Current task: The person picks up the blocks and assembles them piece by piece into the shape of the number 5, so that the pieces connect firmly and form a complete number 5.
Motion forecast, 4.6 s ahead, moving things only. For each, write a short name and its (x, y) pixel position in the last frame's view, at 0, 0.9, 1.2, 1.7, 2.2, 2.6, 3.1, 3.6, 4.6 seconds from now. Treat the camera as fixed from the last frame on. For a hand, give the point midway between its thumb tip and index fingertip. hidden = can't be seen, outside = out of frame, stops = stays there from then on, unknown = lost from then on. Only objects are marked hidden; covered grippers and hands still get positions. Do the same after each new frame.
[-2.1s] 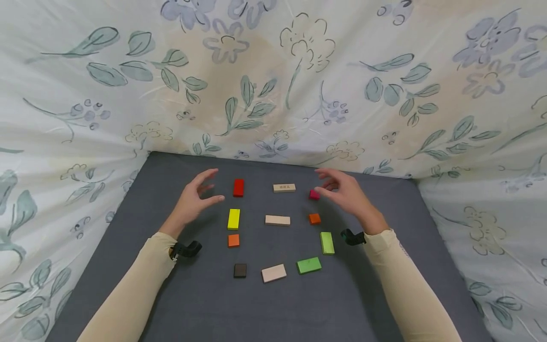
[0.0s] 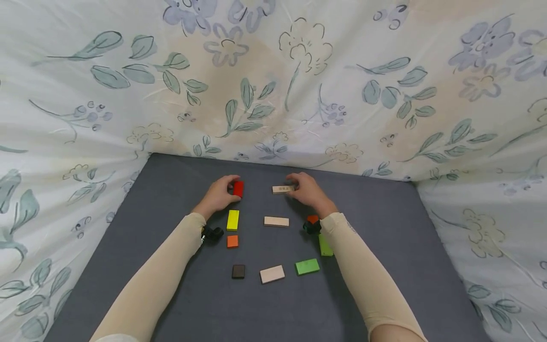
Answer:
red rectangular block: (238, 189) (243, 188) (249, 187) (258, 189) (262, 190) (261, 190) (261, 189) (262, 188) hidden
left hand: (241, 187) (245, 187) (251, 186) (261, 187) (265, 187) (265, 188) (265, 187) (265, 187) (275, 193)

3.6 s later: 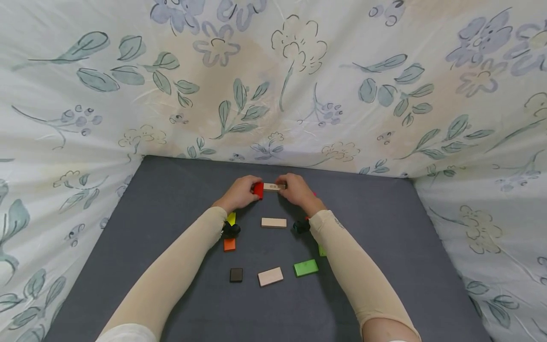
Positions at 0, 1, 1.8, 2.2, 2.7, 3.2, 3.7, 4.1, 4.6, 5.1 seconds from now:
small magenta block: hidden hidden hidden (310, 197) (310, 197) (310, 196) (308, 192) (302, 188) (295, 187) (290, 187)
left hand: (262, 188) (272, 195) stops
right hand: (279, 188) (278, 188) (280, 183) (302, 178) (310, 195) (310, 197) (309, 194) (302, 189) (295, 188) (289, 188)

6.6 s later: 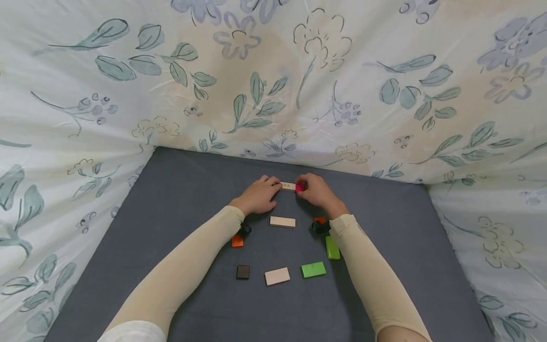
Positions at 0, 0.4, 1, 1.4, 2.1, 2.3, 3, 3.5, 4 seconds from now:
yellow rectangular block: hidden hidden hidden (238, 218) (238, 218) (238, 218) (240, 217) (252, 212) (265, 205)
left hand: (282, 193) (283, 191) (285, 189) (265, 185) (239, 217) (240, 219) (243, 219) (255, 213) (269, 207)

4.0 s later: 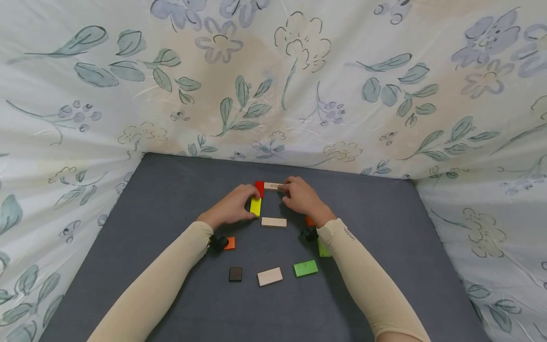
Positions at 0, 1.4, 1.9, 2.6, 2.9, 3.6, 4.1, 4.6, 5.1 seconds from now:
left hand: (259, 208) (262, 207) (260, 203) (261, 203) (262, 203) (266, 195) stops

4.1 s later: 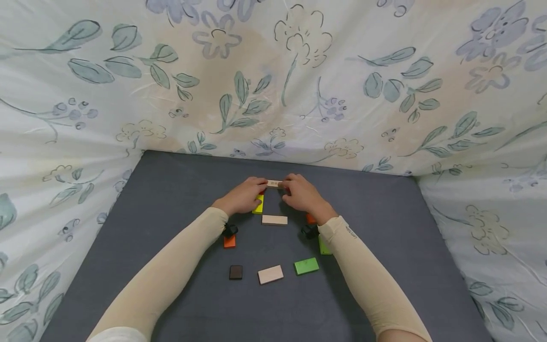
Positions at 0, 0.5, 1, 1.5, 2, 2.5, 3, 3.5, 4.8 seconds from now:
plain narrow wooden block: (274, 219) (274, 219) (274, 219) (274, 219) (273, 220) (272, 219) (273, 210) stops
right hand: (283, 191) (283, 189) (284, 187) (279, 204) (274, 220) (274, 221) (275, 211) stops

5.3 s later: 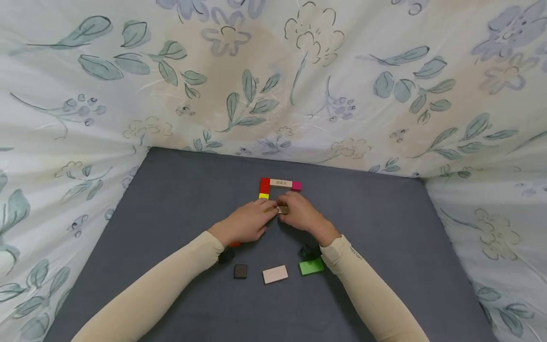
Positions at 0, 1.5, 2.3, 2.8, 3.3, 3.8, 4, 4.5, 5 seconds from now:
small orange block: (318, 219) (318, 219) (317, 219) (317, 219) (313, 212) (304, 209) (301, 211) stops
right hand: (278, 212) (317, 209) (317, 221) (317, 221) (312, 215) (303, 212) (299, 213) (296, 213) (295, 212)

